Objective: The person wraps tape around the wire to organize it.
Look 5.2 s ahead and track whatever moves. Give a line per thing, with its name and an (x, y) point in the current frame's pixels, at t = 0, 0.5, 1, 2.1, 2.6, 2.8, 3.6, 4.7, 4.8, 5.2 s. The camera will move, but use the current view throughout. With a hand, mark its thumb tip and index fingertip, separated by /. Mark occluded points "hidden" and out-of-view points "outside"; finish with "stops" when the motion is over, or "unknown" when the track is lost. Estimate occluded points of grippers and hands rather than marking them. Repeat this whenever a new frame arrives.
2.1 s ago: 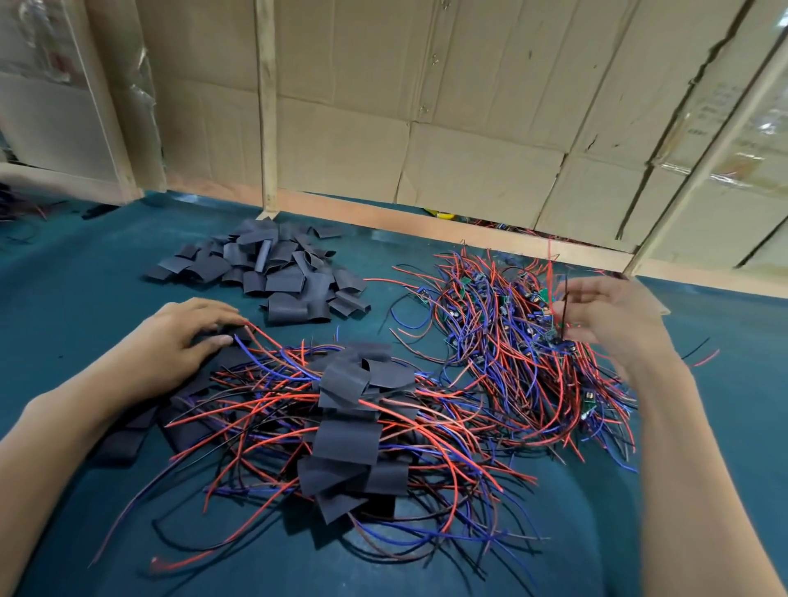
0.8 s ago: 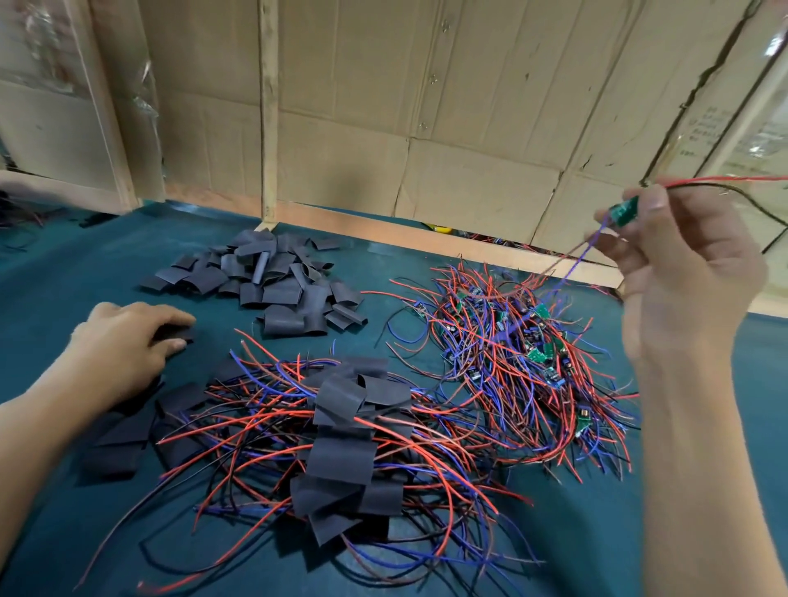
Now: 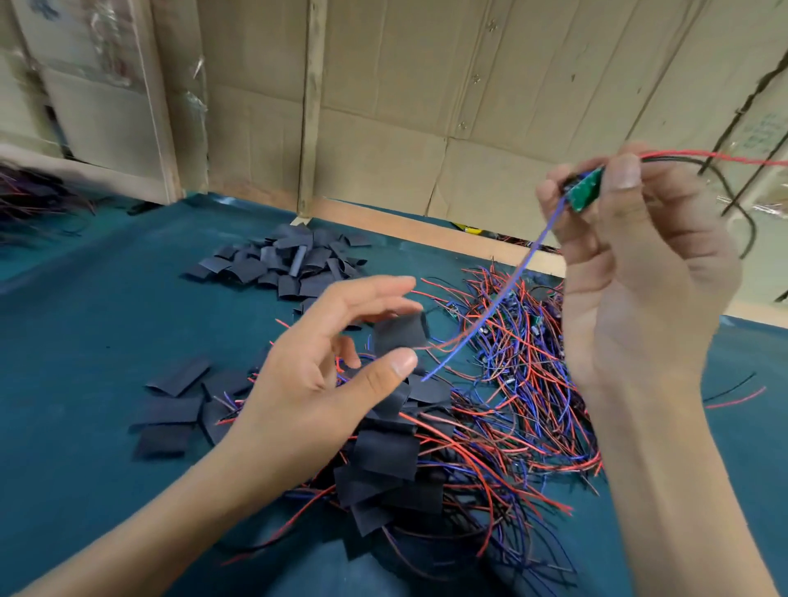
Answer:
small green circuit board with wires: (584, 188) (539, 206) (495, 224) (396, 301) (473, 248) (468, 247) (461, 251) (448, 266) (442, 267) (450, 243)
black heat-shrink sleeve: (399, 332) (420, 355) hidden hidden (344, 361) (351, 346) (352, 364) (349, 385) (350, 381) (367, 388)
left hand: (403, 354)/(406, 284) (420, 380)/(436, 321) (416, 364)/(415, 389) (376, 336)/(363, 347) (411, 368)/(389, 323) (393, 361)/(393, 319) (416, 358)/(385, 400) (372, 370)/(321, 407) (384, 360)/(328, 407) (390, 363)/(331, 398)

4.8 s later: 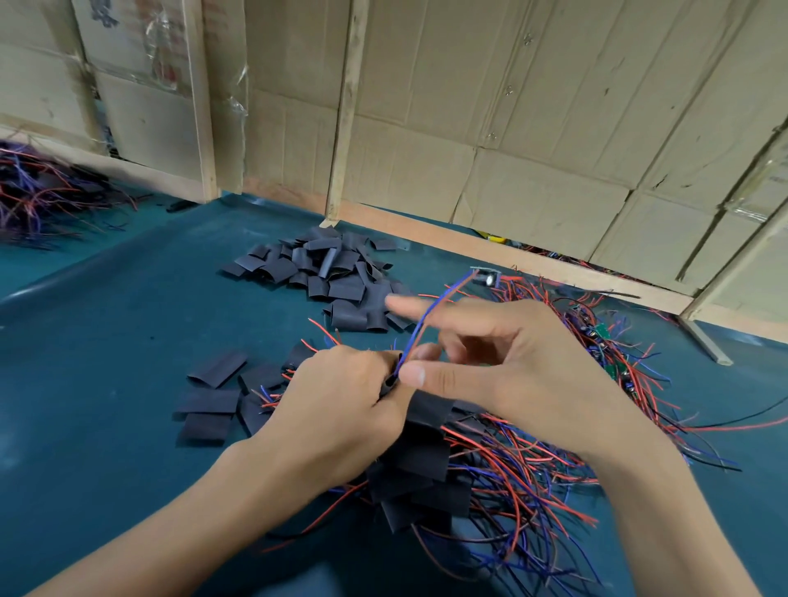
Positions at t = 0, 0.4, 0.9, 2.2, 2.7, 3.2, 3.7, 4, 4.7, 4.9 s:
small green circuit board with wires: (486, 277) (493, 254) (429, 323) (380, 354) (392, 362) (446, 412) hidden hidden hidden hidden
black heat-shrink sleeve: (389, 382) (402, 389) (378, 355) (366, 344) (386, 363) (439, 393) (438, 389) (438, 387) stops
small green circuit board with wires: hidden hidden hidden hidden hidden hidden hidden hidden (638, 320) (689, 278)
left hand: (423, 363)/(367, 405) (425, 366)/(367, 397) (379, 340)/(371, 338) (345, 327)/(336, 342) (376, 366)/(369, 350) (438, 391)/(439, 365) (450, 410)/(458, 363) (458, 414)/(474, 354) (282, 348)/(238, 334) (296, 338)/(259, 327)
right hand: (402, 371)/(391, 305) (474, 269)/(442, 287) (396, 353)/(393, 336) (388, 348)/(378, 328) (391, 386)/(393, 355) (534, 402)/(506, 394) (617, 330)/(606, 317) (578, 368)/(570, 382) (626, 324)/(627, 315) (679, 276)/(689, 266)

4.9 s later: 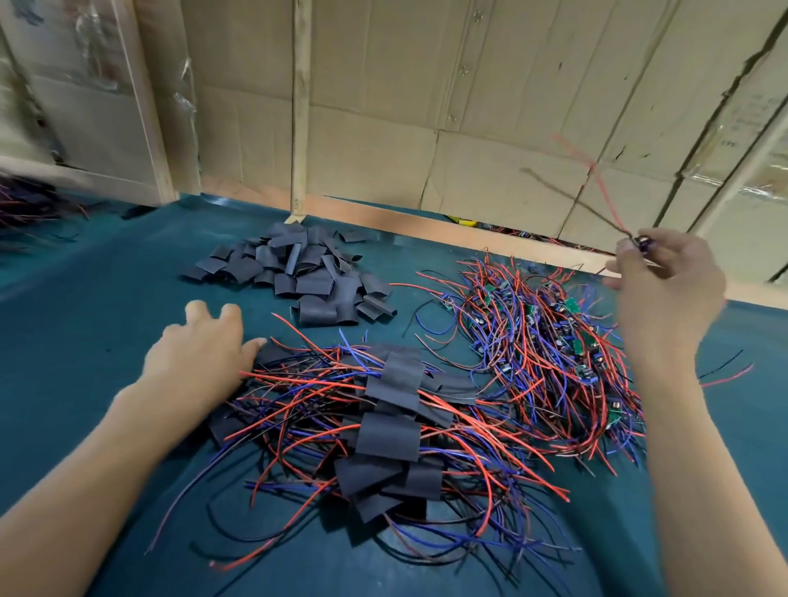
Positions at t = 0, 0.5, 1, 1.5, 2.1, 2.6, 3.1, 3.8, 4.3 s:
small green circuit board with wires: (643, 245) (574, 214) (433, 316) (450, 378) (479, 375) (463, 362) (368, 319) (348, 355) (365, 344)
black heat-shrink sleeve: hidden hidden (286, 319) (301, 322) (285, 316) (295, 331) (300, 331) (326, 344) hidden
left hand: (261, 337)/(222, 330) (257, 269)/(242, 298) (335, 302)/(343, 291) (364, 318)/(367, 336) (353, 311)/(366, 305) (368, 326)/(377, 315) (379, 330)/(346, 274) (362, 352)/(371, 286) (300, 324)/(316, 312)
right hand: (633, 243)/(643, 233) (580, 201)/(573, 204) (416, 300)/(416, 310) (412, 369)/(397, 355) (428, 349)/(416, 350) (398, 329)/(394, 341) (392, 321)/(391, 333) (360, 351)/(376, 374) (363, 378)/(314, 292)

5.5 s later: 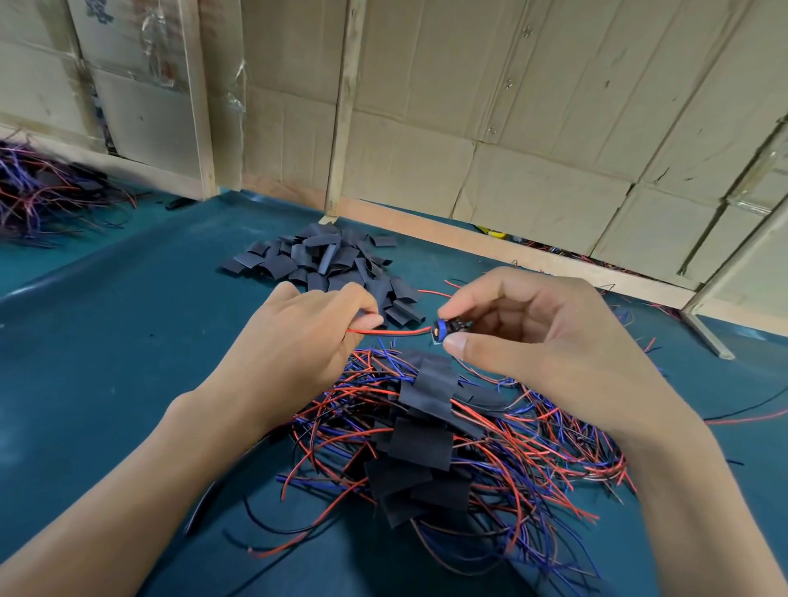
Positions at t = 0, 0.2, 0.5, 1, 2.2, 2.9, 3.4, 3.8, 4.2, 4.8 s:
small green circuit board with wires: (448, 329) (402, 341) (373, 342) hidden (426, 397) (401, 448) (337, 477) stops
black heat-shrink sleeve: hidden hidden (359, 347) hidden hidden hidden (318, 470) stops
small green circuit board with wires: hidden hidden hidden hidden hidden (607, 379) (664, 320) (660, 293) (691, 260) (608, 314)
black heat-shrink sleeve: hidden hidden hidden hidden hidden (366, 313) (356, 307) (351, 305) (473, 260) (394, 280)
left hand: (370, 309)/(363, 316) (377, 336)/(385, 293) (388, 344)/(396, 276) (373, 350)/(405, 277) (378, 386)/(444, 307) (461, 521)/(483, 361) (380, 292)/(376, 282) (361, 318)/(365, 287) (488, 294)/(504, 222) (404, 300)/(430, 280)
right hand: (450, 345)/(447, 318) (402, 364)/(410, 332) (381, 353)/(378, 331) (396, 367)/(378, 350) (417, 375)/(416, 377) (600, 387)/(612, 387) (654, 306)/(662, 319) (656, 264)/(652, 284) (682, 226)/(695, 243) (582, 286)/(593, 301)

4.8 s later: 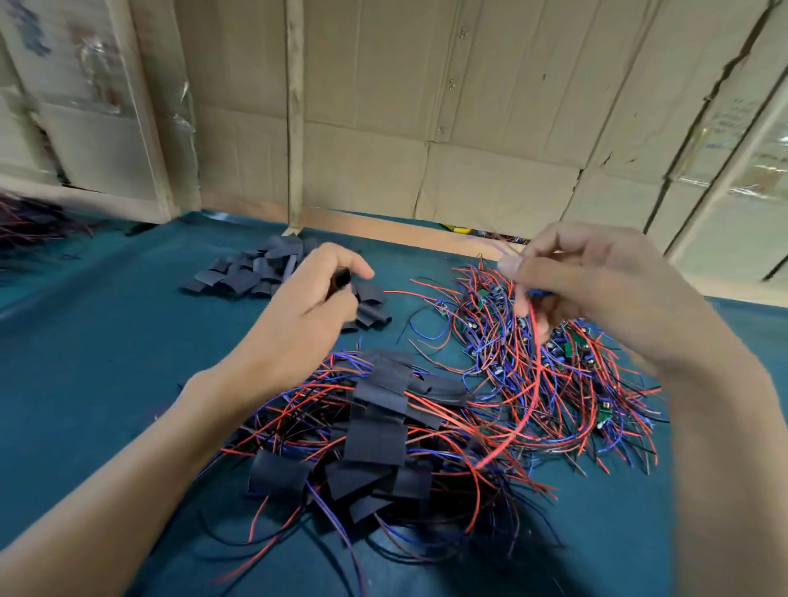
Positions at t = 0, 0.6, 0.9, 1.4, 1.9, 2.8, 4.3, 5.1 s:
small green circuit board with wires: (532, 293) (546, 286) (544, 288) (541, 297) (538, 313) (502, 309) (391, 297) (396, 323)
black heat-shrink sleeve: (340, 282) (351, 279) (340, 273) (352, 271) (351, 271) (379, 308) (376, 303) (390, 320)
left hand: (348, 300)/(372, 278) (366, 291)/(379, 229) (361, 283)/(369, 229) (366, 289)/(358, 200) (363, 291)/(357, 197) (394, 320)/(418, 238) (375, 320)/(412, 273) (386, 343)/(423, 298)
right hand: (504, 269)/(520, 282) (539, 260)/(509, 264) (533, 272)/(509, 266) (520, 280)/(500, 280) (513, 302)/(497, 301) (463, 297)/(459, 287) (402, 307)/(396, 310) (397, 330)/(402, 331)

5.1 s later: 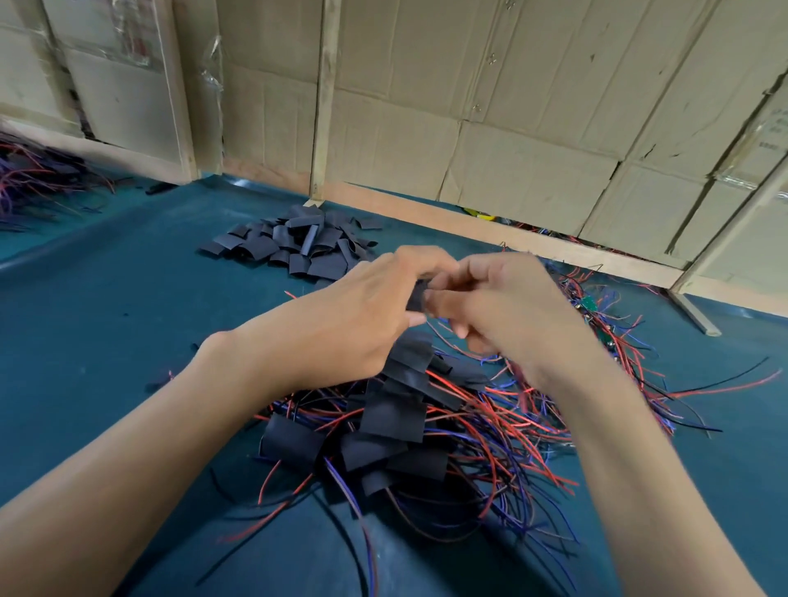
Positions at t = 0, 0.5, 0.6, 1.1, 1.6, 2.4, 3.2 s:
black heat-shrink sleeve: (416, 295) (425, 360) (425, 359) (421, 370) stops
small green circuit board with wires: hidden hidden hidden hidden hidden (588, 350) (625, 233)
black heat-shrink sleeve: hidden hidden hidden hidden hidden (334, 280) (394, 216)
left hand: (412, 317)/(459, 272) (430, 367)/(464, 318) (430, 371)/(458, 316) (374, 234)/(383, 231) (298, 272)/(297, 254) (348, 292)/(333, 285) (396, 244)/(404, 187)
right hand: (425, 305)/(432, 306) (485, 363)/(480, 356) (519, 320)/(522, 322) (563, 343)/(568, 348) (574, 356)/(588, 366) (580, 348)/(584, 355) (636, 224)/(640, 201)

